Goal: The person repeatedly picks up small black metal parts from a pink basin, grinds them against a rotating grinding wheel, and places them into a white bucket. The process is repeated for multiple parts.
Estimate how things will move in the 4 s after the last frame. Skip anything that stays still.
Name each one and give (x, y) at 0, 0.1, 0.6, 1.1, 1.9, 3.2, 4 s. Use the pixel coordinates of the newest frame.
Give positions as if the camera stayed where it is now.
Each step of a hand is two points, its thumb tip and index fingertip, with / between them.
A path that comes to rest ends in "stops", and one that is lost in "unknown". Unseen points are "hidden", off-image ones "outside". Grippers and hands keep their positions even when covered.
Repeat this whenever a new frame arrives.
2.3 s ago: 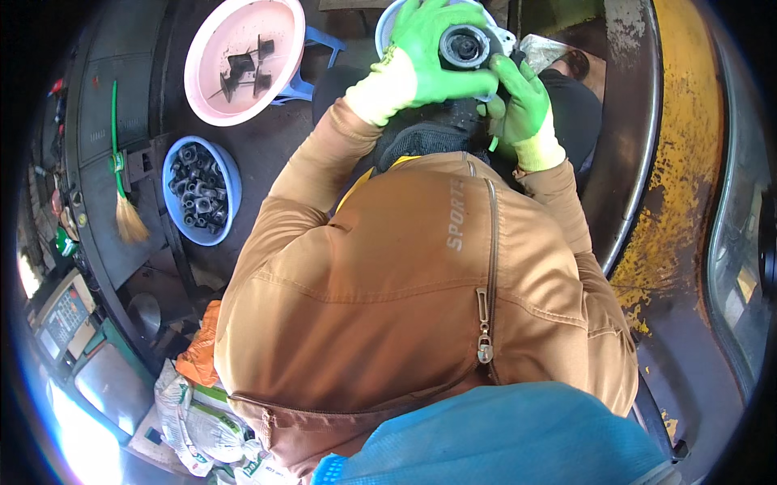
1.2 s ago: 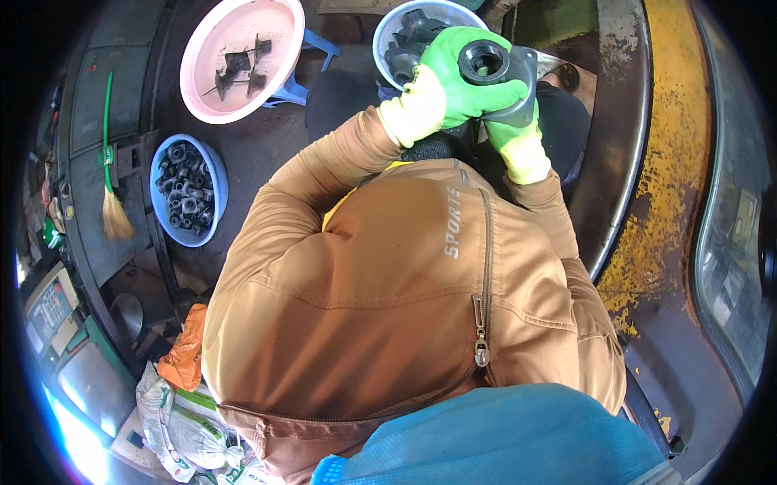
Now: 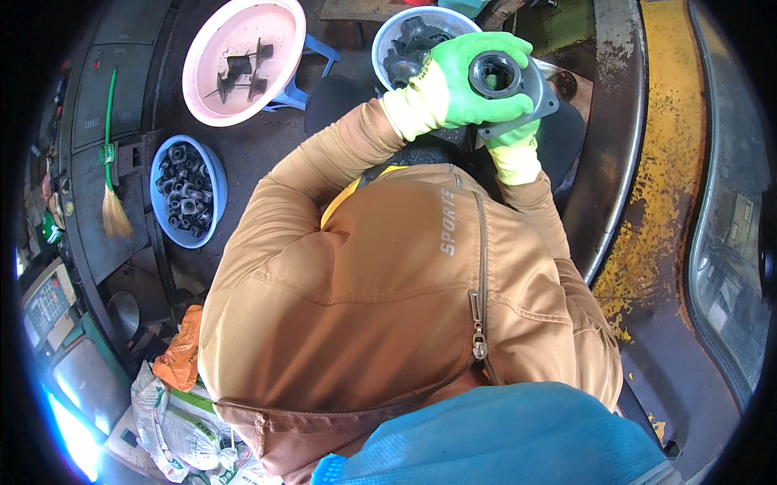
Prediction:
black horn-shaped part with square flange: (503, 87) (501, 87) (487, 99) (490, 98) (499, 97) (274, 125) hidden
left hand: (522, 114)/(522, 65) (516, 108)/(524, 66) (498, 127)/(520, 96) (471, 126)/(524, 103) (512, 122)/(527, 84) (289, 128)/(272, 126) (253, 105)/(258, 93)
right hand: (471, 89)/(487, 57) (468, 91)/(480, 61) (462, 129)/(471, 79) (456, 107)/(463, 67) (464, 111)/(474, 77) (486, 67)/(491, 58) (499, 70)/(502, 56)

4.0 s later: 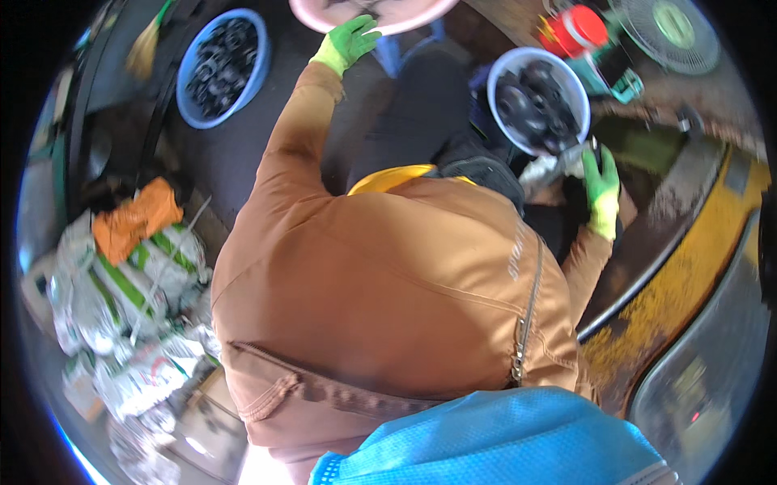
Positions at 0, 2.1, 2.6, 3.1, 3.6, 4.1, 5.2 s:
black horn-shaped part with square flange: hidden (606, 156) (593, 181) (614, 161) (613, 167) (611, 159) (600, 190)
left hand: (360, 29)/(371, 22) (611, 178)/(621, 157) (581, 202)/(604, 195) (608, 185)/(639, 151) (613, 195)/(636, 164) (611, 192)/(631, 160) (584, 215)/(617, 210)
right hand: (588, 155)/(595, 144) (580, 143)/(596, 132) (552, 177)/(573, 145) (584, 145)/(608, 134) (578, 151)/(602, 137) (586, 160)/(609, 140) (564, 178)/(580, 140)

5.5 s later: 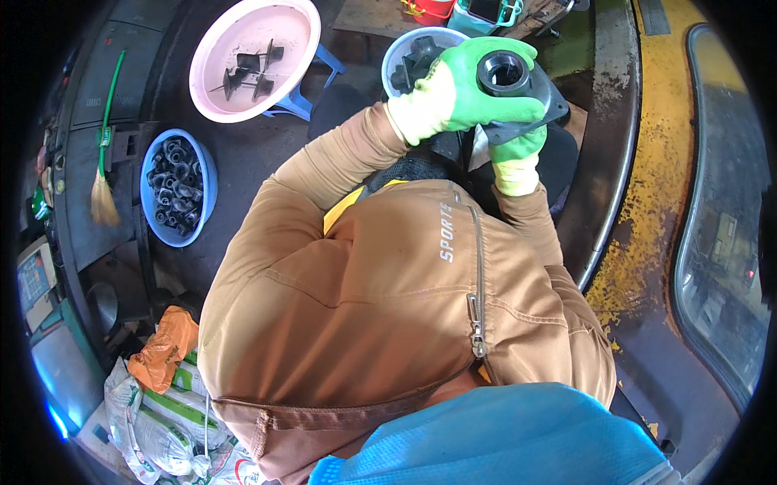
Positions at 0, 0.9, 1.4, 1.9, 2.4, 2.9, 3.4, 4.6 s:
black horn-shaped part with square flange: (511, 87) (505, 104) (511, 87) (509, 97) (500, 111) (514, 85) (506, 118) (494, 133)
left hand: (528, 112)/(527, 68) (521, 134)/(534, 90) (501, 107)/(513, 48) (525, 120)/(531, 77) (506, 144)/(528, 111) (531, 112)/(533, 67) (510, 151)/(533, 115) (485, 172)/(524, 140)
right hand: (490, 100)/(507, 68) (476, 130)/(486, 84) (490, 106)/(491, 77) (477, 102)/(490, 69) (464, 140)/(467, 95) (482, 88)/(512, 56) (470, 148)/(476, 99) (466, 161)/(460, 115)

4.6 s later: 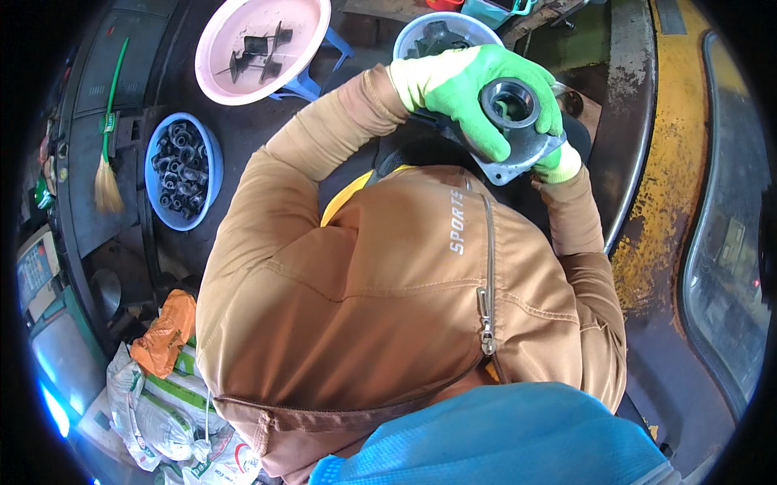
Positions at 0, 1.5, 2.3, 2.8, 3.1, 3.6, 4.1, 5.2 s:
black horn-shaped part with square flange: (511, 119) outside (221, 173) hidden hidden hidden hidden hidden
black horn-shaped part with square flange: hidden hidden hidden hidden (443, 75) (452, 75) (483, 48) (514, 87)
small dark-handled trimming knife: hidden (527, 53) (520, 73) (526, 75) (545, 89) (537, 90) (507, 109) hidden
left hand: (500, 158)/(541, 128) (447, 4)/outside (233, 169)/(226, 172) (266, 100)/(269, 94) (365, 40)/(370, 32) (459, 76)/(446, 56) (500, 66)/(493, 21) (524, 110)/(538, 71)
right hand: (478, 147)/(474, 100) (547, 36)/(509, 41) (510, 81)/(514, 77) (514, 83)/(515, 72) (546, 68)/(536, 59) (536, 68)/(526, 63) (518, 54)/(496, 52) (474, 112)/(486, 65)

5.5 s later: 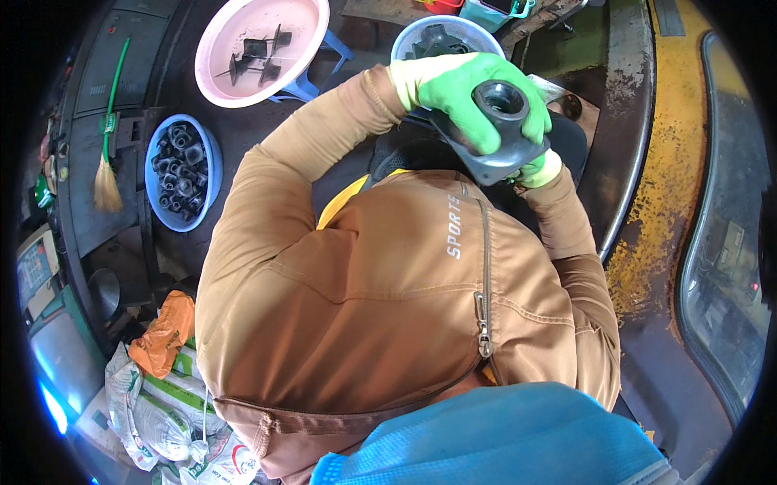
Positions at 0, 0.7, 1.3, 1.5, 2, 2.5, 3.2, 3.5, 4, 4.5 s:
black horn-shaped part with square flange: (498, 121) (521, 79) (501, 87) (492, 104) (522, 80) (515, 96) (520, 71) (519, 72) (516, 104) (439, 5)
left hand: (486, 161)/(528, 134) (533, 100)/(538, 56) (511, 109)/(530, 81) (488, 137)/(525, 112) (538, 105)/(544, 61) (524, 125)/(542, 91) (501, 93)/(535, 34) (536, 93)/(528, 45) (518, 135)/(545, 99) (487, 33)/outside
right hand: (464, 147)/(467, 98) (485, 75)/(494, 59) (469, 112)/(472, 78) (456, 134)/(460, 85) (497, 77)/(494, 47) (471, 122)/(478, 84) (488, 86)/(489, 56) (500, 76)/(522, 55) (478, 132)/(486, 81) (510, 48)/(476, 56)

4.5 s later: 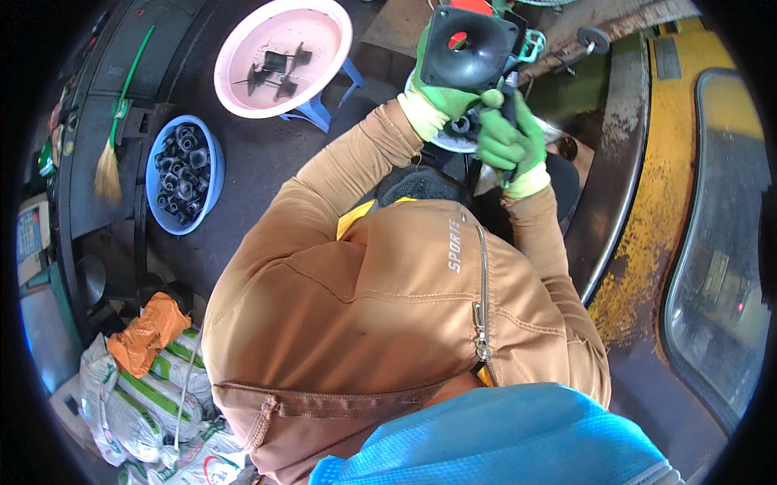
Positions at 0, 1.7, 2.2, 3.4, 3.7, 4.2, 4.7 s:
black horn-shaped part with square flange: hidden hidden (445, 81) (504, 107) (517, 117) (513, 129) (498, 115)
small dark-handled trimming knife: (509, 112) (520, 124) (527, 120) hidden hidden hidden hidden
left hand: (502, 77)/(496, 41) (285, 109)/(292, 100) (447, 92)/(442, 78) (516, 128)/(517, 84) (532, 131)/(521, 94) (520, 144)/(532, 115) (495, 135)/(526, 109)
right hand: (520, 93)/(491, 99) (516, 138)/(515, 124) (517, 122)/(519, 118) (513, 126)/(509, 108) (497, 117)/(510, 95) (478, 143)/(488, 111) (482, 128)/(476, 117)

